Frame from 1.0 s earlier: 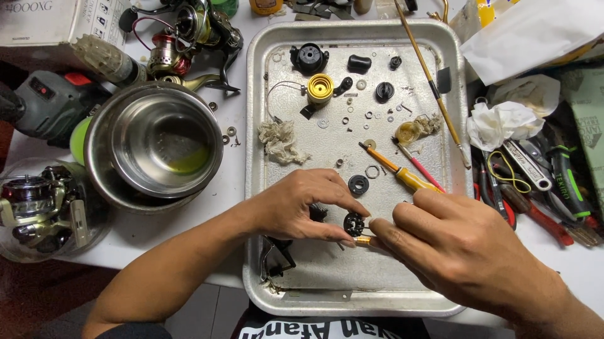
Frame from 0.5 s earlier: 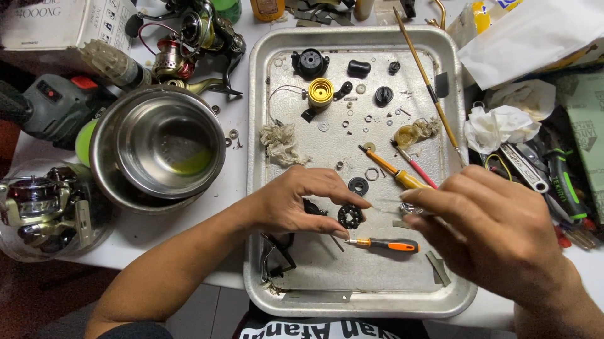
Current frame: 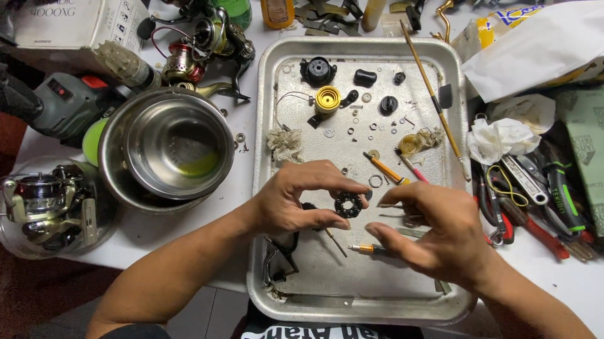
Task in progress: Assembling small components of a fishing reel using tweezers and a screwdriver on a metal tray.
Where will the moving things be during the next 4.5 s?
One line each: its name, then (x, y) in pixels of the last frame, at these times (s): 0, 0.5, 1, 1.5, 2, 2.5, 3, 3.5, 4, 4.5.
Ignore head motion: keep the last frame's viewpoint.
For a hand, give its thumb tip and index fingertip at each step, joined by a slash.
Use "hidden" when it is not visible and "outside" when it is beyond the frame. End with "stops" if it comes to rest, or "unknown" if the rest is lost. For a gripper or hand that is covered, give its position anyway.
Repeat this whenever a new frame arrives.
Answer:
black round reel clutch part: (348, 204) (350, 205) (356, 224) (359, 241) (362, 239) (361, 239) (358, 234) (352, 230) (351, 219) (347, 206)
metal tweezers: (400, 214) (369, 237) (387, 226) (381, 243) (381, 240) (381, 238) (381, 234) (386, 231) (389, 231) (430, 218)
left hand: (350, 228)/(367, 188) (350, 227)/(363, 190) (349, 244)/(373, 211) (346, 259)/(373, 231) (348, 255)/(368, 233) (344, 242)/(367, 231) (342, 249)/(369, 224) (336, 238)/(361, 220) (337, 229)/(366, 205) (336, 218)/(364, 196)
right hand: (371, 229)/(386, 201) (363, 230)/(368, 216) (365, 244)/(365, 202) (366, 250)/(354, 231) (363, 250)/(356, 227) (361, 252)/(356, 227) (359, 252)/(353, 221) (358, 246)/(356, 217) (367, 236)/(358, 204) (397, 213)/(395, 175)

